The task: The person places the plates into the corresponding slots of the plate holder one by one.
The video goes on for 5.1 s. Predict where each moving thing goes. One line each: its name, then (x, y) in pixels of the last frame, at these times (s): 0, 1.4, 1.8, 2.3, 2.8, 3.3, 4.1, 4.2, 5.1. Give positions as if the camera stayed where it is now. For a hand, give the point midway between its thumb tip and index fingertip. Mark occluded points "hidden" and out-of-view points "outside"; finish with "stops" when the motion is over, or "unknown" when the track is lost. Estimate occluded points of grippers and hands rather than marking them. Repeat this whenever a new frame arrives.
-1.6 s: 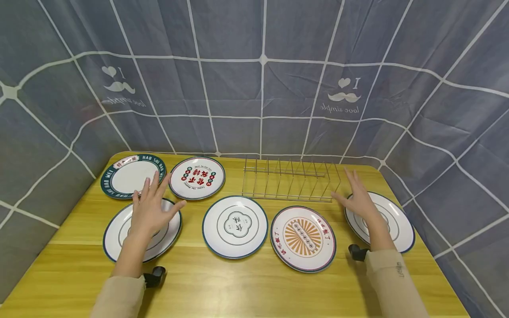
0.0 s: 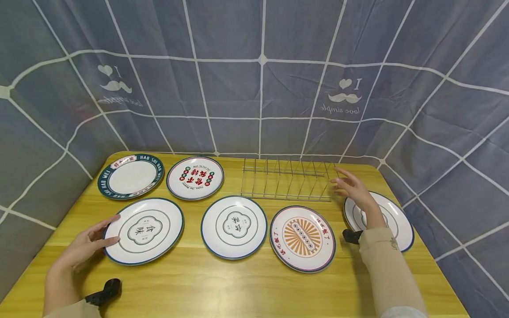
white blue-rimmed plate with black emblem: (144, 231) (191, 172) (242, 157) (292, 157) (313, 157) (321, 165) (321, 171) stops
left hand: (118, 224) (161, 167) (218, 152) (277, 149) (311, 147) (329, 158) (328, 164) (327, 163) (248, 157)

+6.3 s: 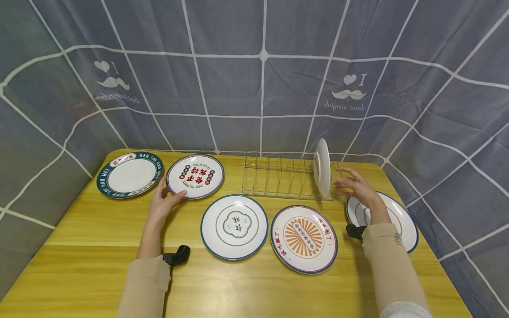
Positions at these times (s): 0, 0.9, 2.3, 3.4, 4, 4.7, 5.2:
white plate with red characters: (195, 177) (197, 177) (234, 141) (306, 154) (310, 163) (311, 168) (310, 168)
left hand: (171, 183) (174, 184) (218, 142) (308, 151) (318, 160) (317, 165) (279, 156)

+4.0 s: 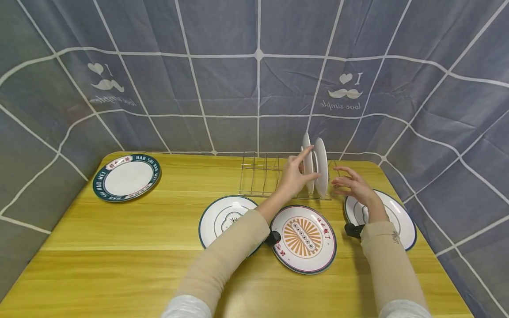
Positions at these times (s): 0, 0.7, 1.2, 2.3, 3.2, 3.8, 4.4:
white blue-rimmed plate with black emblem: (229, 225) (229, 225) (229, 225) (229, 225) (231, 226) (220, 214) (253, 162)
left hand: (315, 160) (314, 165) (275, 157) (202, 216) (206, 215) (198, 197) (234, 159)

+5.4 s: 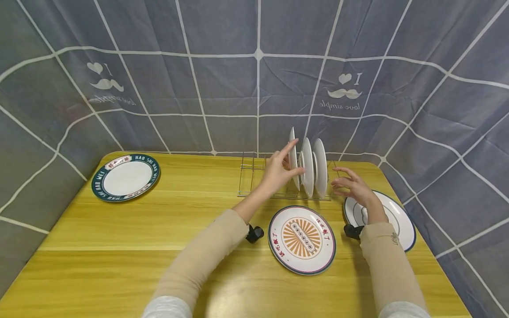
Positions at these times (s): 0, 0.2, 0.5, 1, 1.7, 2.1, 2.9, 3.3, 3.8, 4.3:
plate with lettered green rim: (126, 178) (126, 178) (126, 178) (126, 178) (126, 178) (126, 178) (126, 178) (126, 177) (132, 179) (148, 178)
left hand: (299, 155) (301, 159) (301, 163) (300, 164) (203, 151) (139, 167) (100, 191) (107, 189) (108, 192) (119, 186)

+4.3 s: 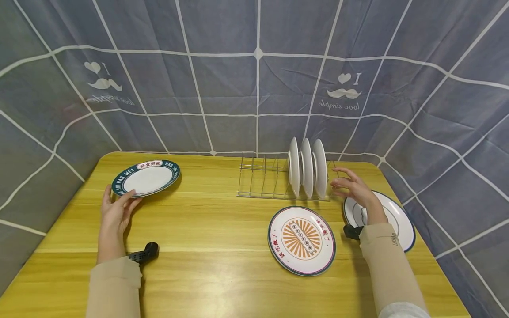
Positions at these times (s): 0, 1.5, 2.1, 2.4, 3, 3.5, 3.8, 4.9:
plate with lettered green rim: (146, 178) (265, 151) (282, 159) (281, 165) stops
left hand: (117, 187) (253, 145) (283, 153) (285, 159) (284, 161) (267, 179) (270, 211) (270, 232)

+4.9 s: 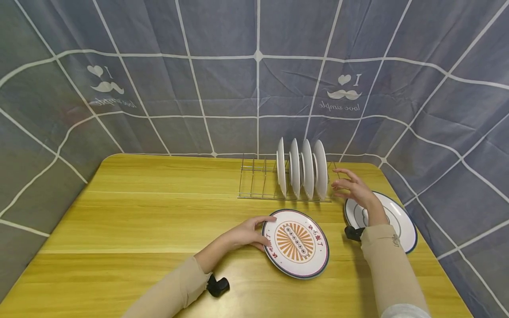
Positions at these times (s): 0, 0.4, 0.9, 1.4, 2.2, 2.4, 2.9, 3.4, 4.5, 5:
plate with orange sunburst: (296, 244) (271, 236) (246, 177) (263, 156) (269, 166) stops
white blue-rimmed plate with black emblem: (381, 223) (381, 223) (381, 223) (381, 223) (381, 223) (381, 223) (381, 223) (381, 223) (379, 222) (379, 204)
left hand: (271, 233) (252, 218) (234, 172) (261, 152) (273, 161) (273, 161) (283, 174) (326, 210) (346, 217) (349, 203)
right hand: (332, 175) (332, 175) (332, 175) (332, 175) (333, 175) (332, 175) (348, 177) (406, 202) (399, 227) (402, 214)

